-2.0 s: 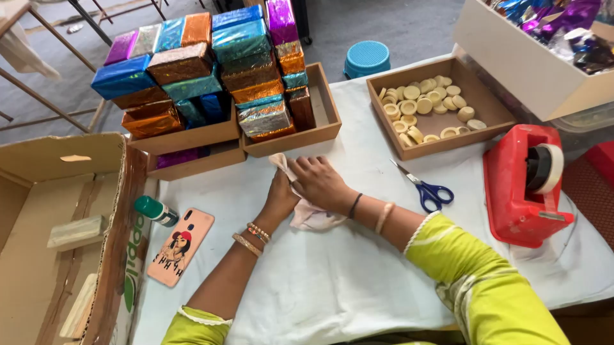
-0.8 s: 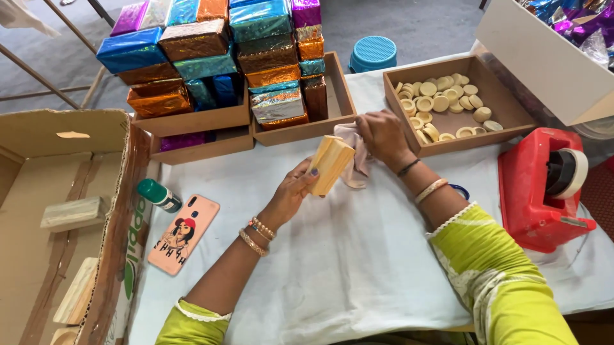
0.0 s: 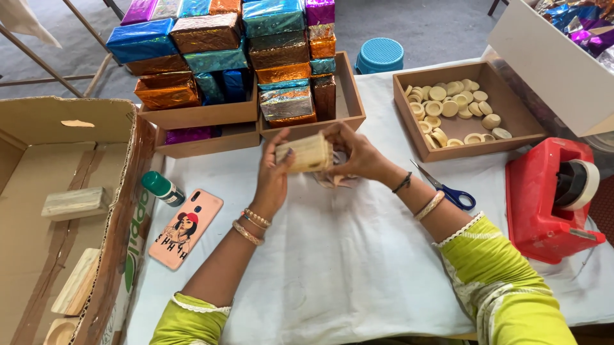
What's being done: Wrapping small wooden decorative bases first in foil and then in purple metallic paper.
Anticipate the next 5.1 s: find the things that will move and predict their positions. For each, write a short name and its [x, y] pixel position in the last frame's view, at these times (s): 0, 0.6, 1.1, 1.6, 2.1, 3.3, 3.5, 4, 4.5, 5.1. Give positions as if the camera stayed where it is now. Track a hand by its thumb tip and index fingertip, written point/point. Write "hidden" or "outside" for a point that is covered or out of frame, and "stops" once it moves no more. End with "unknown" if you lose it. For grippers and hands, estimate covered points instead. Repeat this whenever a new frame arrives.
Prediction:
pale pink cloth: [338, 176] [338, 176] [338, 176] [338, 176] [354, 156] [321, 163] [322, 165] [382, 149] [395, 165] [395, 165]
wooden box with swivel lid: [305, 154] [308, 161] [313, 169] [313, 171] [318, 178] [311, 196] [311, 196] [323, 179] stops
left hand: [294, 154]/[287, 132] [311, 182]/[307, 148] [309, 166]/[302, 154] [314, 179]/[304, 147] [319, 184]/[305, 153] [323, 183]/[303, 150] [323, 182]/[304, 150] [322, 183]/[307, 155] [319, 173]/[306, 155] [318, 173]/[306, 155]
right hand: [323, 173]/[320, 138] [327, 174]/[324, 142] [330, 173]/[324, 142] [333, 175]/[326, 145] [359, 158]/[347, 145] [329, 186]/[334, 171] [333, 188]/[339, 176] [388, 163]/[404, 156] [475, 77]/[496, 71] [449, 109]/[445, 107]

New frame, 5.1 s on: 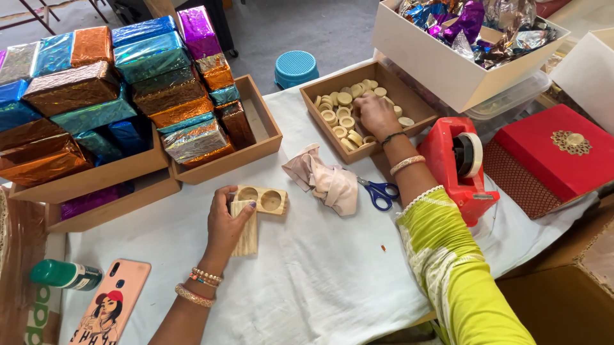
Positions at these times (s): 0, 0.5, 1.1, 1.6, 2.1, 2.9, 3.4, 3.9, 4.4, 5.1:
wooden box with swivel lid: [257, 208] [255, 209] [254, 208] [253, 210] [250, 210] [246, 211] [242, 211] [241, 211] [235, 212] [243, 211]
right hand: [361, 112]/[358, 110] [361, 104]/[360, 98] [375, 107]/[375, 102] [377, 110]/[377, 102] [369, 114]/[377, 100] [343, 92]/[363, 97] [367, 121]/[381, 110] [373, 121]/[376, 105] [330, 113]/[335, 102] [365, 122]/[356, 108]

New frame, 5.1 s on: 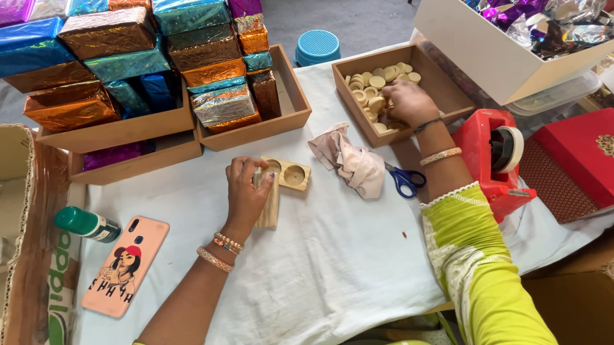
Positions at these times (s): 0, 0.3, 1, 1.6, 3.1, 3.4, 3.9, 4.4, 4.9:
pale pink cloth: [350, 162] [350, 162] [350, 162] [350, 162] [285, 196] [297, 194] [344, 151] stops
wooden box with swivel lid: [280, 183] [281, 185] [283, 181] [303, 169] stops
small round wooden cap: hidden hidden hidden [351, 91] hidden [266, 169] [281, 174] stops
left hand: [272, 177]/[267, 165] [271, 177]/[267, 167] [271, 175]/[267, 166] [279, 174]/[278, 164] [275, 180]/[257, 162] [276, 177]/[259, 163] [280, 176]/[277, 173] stops
right hand: [392, 113]/[385, 97] [394, 92]/[396, 86] [410, 69]/[413, 69] [355, 96]/[351, 69] [276, 166]/[272, 163] [281, 153]/[284, 149] [397, 134]/[409, 114] [411, 79]/[408, 80] [370, 131]/[361, 112]

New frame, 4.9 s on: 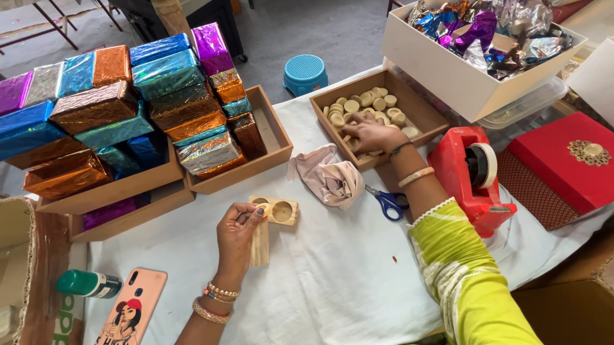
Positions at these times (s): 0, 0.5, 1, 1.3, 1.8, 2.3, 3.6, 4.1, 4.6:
right hand: [352, 153]/[341, 135] [367, 91]/[368, 88] [366, 88]/[364, 87] [373, 86]/[374, 81] [384, 84]/[380, 85] [388, 97]/[375, 87] [380, 105]/[382, 92] [371, 98]/[372, 84] [387, 87]/[389, 77]

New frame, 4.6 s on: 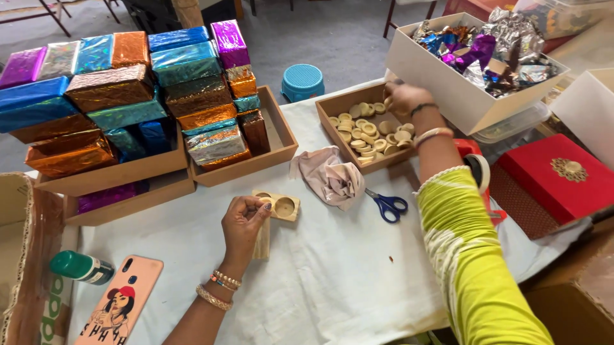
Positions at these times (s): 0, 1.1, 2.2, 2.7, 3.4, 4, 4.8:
wooden box with swivel lid: [274, 214] [274, 214] [274, 214] [274, 214] [274, 214] [273, 208] [264, 206]
small round wooden cap: [266, 203] [268, 203] [268, 200] [266, 197] [262, 190] [268, 194] hidden
small round wooden cap: hidden hidden hidden [295, 170] [289, 201] [290, 199] hidden
left hand: [268, 206]/[264, 204] [270, 205]/[266, 206] [273, 206]/[266, 197] [272, 203]/[261, 189] [264, 197]/[255, 186] [268, 201]/[264, 187] [274, 221]/[251, 177]
right hand: [388, 104]/[390, 94] [413, 135]/[408, 125] [365, 128]/[370, 121] [296, 166]/[288, 162] [286, 197]/[288, 187] [287, 190]/[275, 179] [280, 213]/[276, 204]

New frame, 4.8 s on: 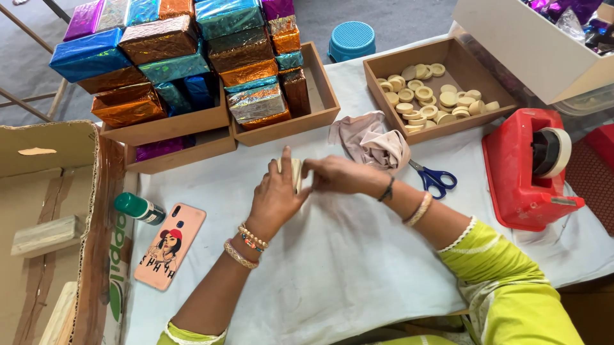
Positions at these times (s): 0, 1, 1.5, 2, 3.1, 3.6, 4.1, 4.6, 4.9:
wooden box with swivel lid: [296, 174] [293, 170] [274, 179] [256, 189] stops
purple metallic sheet: [574, 8] [574, 8] [574, 8] [574, 8] [574, 8] outside outside outside outside
left hand: [306, 190]/[285, 145] [297, 191]/[286, 145] [353, 158]/[351, 112] [404, 87]/[399, 60] outside [490, 6]/outside outside outside outside
right hand: [312, 183]/[309, 174] [465, 33]/[472, 21] unknown

